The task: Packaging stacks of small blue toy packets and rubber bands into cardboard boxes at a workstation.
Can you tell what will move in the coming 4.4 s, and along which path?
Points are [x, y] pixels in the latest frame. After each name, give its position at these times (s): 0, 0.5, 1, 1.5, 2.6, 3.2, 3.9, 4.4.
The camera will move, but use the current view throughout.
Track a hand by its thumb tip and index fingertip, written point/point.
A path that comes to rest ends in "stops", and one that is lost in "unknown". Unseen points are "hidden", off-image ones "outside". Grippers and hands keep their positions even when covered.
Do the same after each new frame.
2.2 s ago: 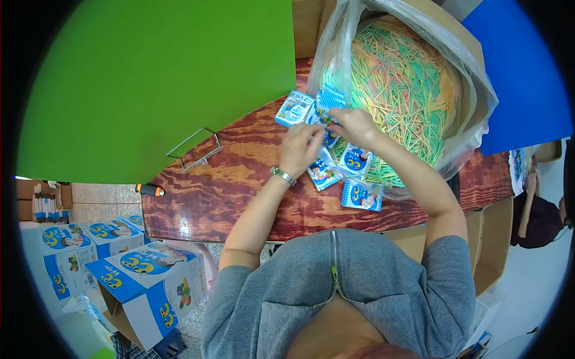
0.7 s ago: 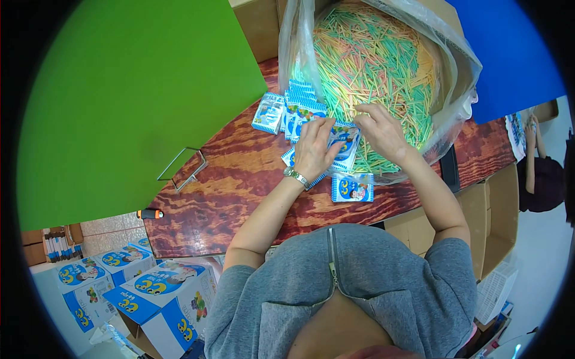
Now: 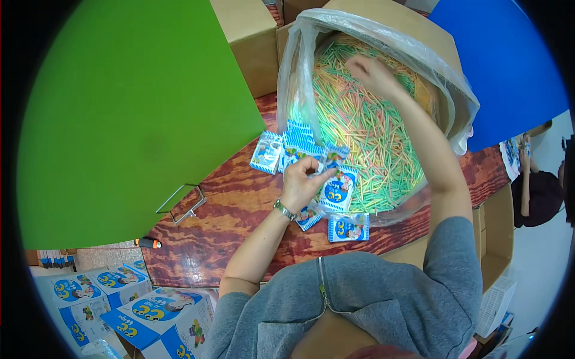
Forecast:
small blue printed packet: [332, 161] [328, 168] [327, 164] [316, 150] [332, 139] [321, 163] [322, 172] [320, 166]
bunch of colorful sticks: hidden hidden [349, 47] [344, 118] [329, 196] [346, 149] [336, 165] [323, 160]
left hand: [330, 171]/[317, 174] [327, 177]/[317, 179] [328, 174]/[317, 175] [316, 161]/[301, 163] [336, 151]/[331, 153] [323, 168]/[312, 169] [321, 176]/[316, 169] [326, 177]/[320, 160]
right hand: [350, 69]/[348, 67] [343, 64]/[349, 56] [350, 54]/[355, 49] [355, 129]/[344, 117] [326, 202]/[329, 211] [353, 161]/[353, 146] [344, 178]/[343, 149] [340, 156]/[327, 143]

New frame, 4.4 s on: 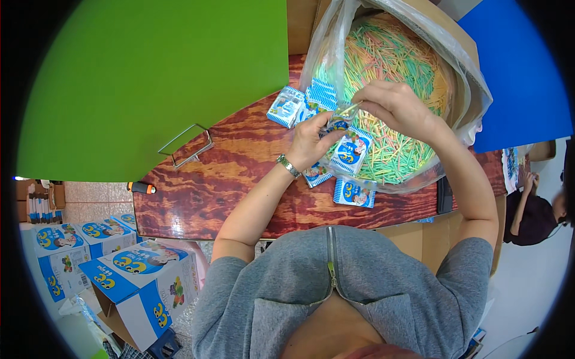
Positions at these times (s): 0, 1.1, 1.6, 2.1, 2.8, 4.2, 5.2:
small blue printed packet: [339, 123] [317, 123] [318, 110] stops
small blue printed packet: [351, 150] [351, 150] [354, 140] [355, 127] [336, 109] [331, 113] [324, 130]
bunch of colorful sticks: hidden hidden hidden hidden [370, 36] [356, 96] hidden
left hand: [343, 133]/[339, 116] [324, 146]/[327, 136] [342, 140]/[342, 123] [354, 131]/[349, 134] [333, 118]/[324, 116] [328, 117]/[321, 111] [315, 137]/[316, 130]
right hand: [364, 111]/[355, 96] [349, 127]/[355, 117] [370, 130]/[360, 116] [363, 118]/[365, 113] [369, 36]/[375, 34] [365, 101]/[374, 93] [332, 126]/[333, 113]

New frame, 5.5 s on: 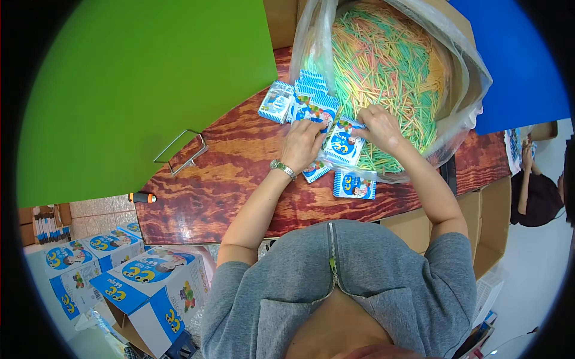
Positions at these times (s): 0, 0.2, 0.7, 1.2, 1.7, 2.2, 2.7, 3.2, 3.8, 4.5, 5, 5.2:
small blue printed packet: [344, 142] [345, 138] [354, 137] [355, 118] [344, 103] [335, 106] [331, 105] [342, 104] [336, 110] [339, 116] [341, 108] [340, 111]
bunch of colorful sticks: hidden hidden hidden hidden hidden hidden [369, 18] [379, 77] [366, 97] [362, 100] hidden hidden
left hand: [322, 136]/[322, 126] [324, 136]/[323, 125] [349, 144]/[345, 129] [348, 128]/[346, 127] [341, 120]/[332, 120] [332, 124]/[326, 124] [333, 119]/[325, 121] [335, 115]/[326, 114] [331, 117]/[325, 114] [331, 121]/[329, 115] [339, 120]/[336, 114] [342, 124]/[340, 111]
right hand: [357, 130]/[364, 119] [363, 126]/[366, 121] [380, 124]/[376, 120] [360, 114]/[366, 106] [361, 22]/[367, 20] [359, 30]/[361, 27] [365, 20]/[365, 22] [376, 89]/[372, 86] [373, 107]/[378, 96] [367, 111]/[385, 102] [371, 72]/[362, 60] [396, 92]/[389, 69]

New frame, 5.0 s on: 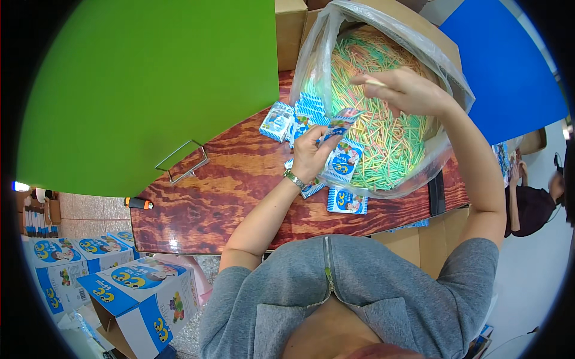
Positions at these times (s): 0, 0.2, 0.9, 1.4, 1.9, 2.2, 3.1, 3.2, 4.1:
stack of blue packets: [310, 109] [310, 109] [310, 109] [311, 125] [310, 125] [307, 125] [308, 139] [311, 138] [259, 172]
small blue printed packet: [339, 127] [337, 129] [310, 140] [310, 144] [308, 143] [306, 142] hidden hidden hidden
left hand: [336, 139]/[333, 133] [339, 142]/[337, 131] [309, 148]/[298, 128] [314, 153]/[293, 120] [310, 153]/[295, 122] [308, 152]/[294, 122] [313, 160]/[289, 114] [313, 161]/[289, 115] [272, 192]/[236, 155]
right hand: [367, 94]/[359, 83] [388, 113]/[383, 93] [319, 130]/[322, 120] [321, 134]/[321, 115] [331, 124]/[328, 108] [323, 116]/[318, 102] [316, 139]/[308, 116] [316, 151]/[315, 107] [271, 190]/[256, 142]

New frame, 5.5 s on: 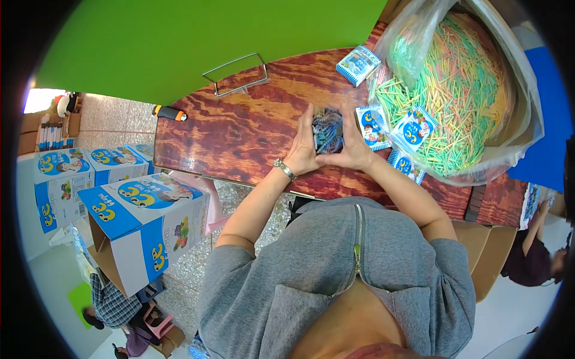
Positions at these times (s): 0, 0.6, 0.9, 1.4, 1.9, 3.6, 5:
stack of blue packets: [328, 131] [401, 205] [432, 247] [404, 202] [396, 203] hidden hidden
small blue printed packet: [413, 129] [413, 129] [413, 129] [413, 129] [413, 129] [418, 129] [423, 108]
left hand: [333, 158]/[309, 105] [374, 203]/[419, 174] [417, 249]/[460, 230] [396, 216]/[423, 187] [395, 218]/[418, 192] [415, 164]/[414, 161] [420, 117]/[412, 116]
right hand: [320, 159]/[344, 101] [389, 218]/[429, 193] [420, 249]/[443, 244] [395, 203]/[412, 206] [397, 204]/[411, 219] [431, 122]/[440, 115] [479, 77]/[483, 78]

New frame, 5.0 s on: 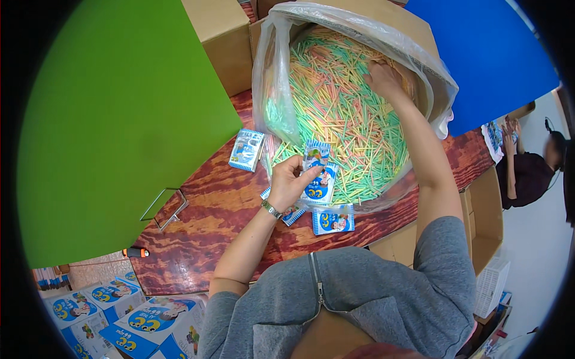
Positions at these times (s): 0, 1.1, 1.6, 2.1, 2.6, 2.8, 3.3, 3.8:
small blue printed packet: [315, 159] [316, 132] [307, 135] [303, 150] [295, 152] [298, 151] [303, 158] [294, 148]
bunch of green sticks: hidden [364, 91] [352, 132] [321, 140] [312, 142] [309, 138] [311, 145] hidden
left hand: [316, 170]/[310, 173] [325, 139]/[324, 137] [318, 143]/[317, 137] [310, 156]/[298, 152] [303, 157]/[291, 155] [304, 156]/[289, 156] [303, 160]/[298, 149] [289, 152]/[289, 144]
right hand: [364, 76]/[370, 72] [363, 98]/[366, 106] [346, 139]/[344, 143] [329, 152]/[314, 124] [322, 152]/[304, 119] [321, 147]/[301, 112] [320, 164]/[297, 121] [298, 147]/[292, 131]

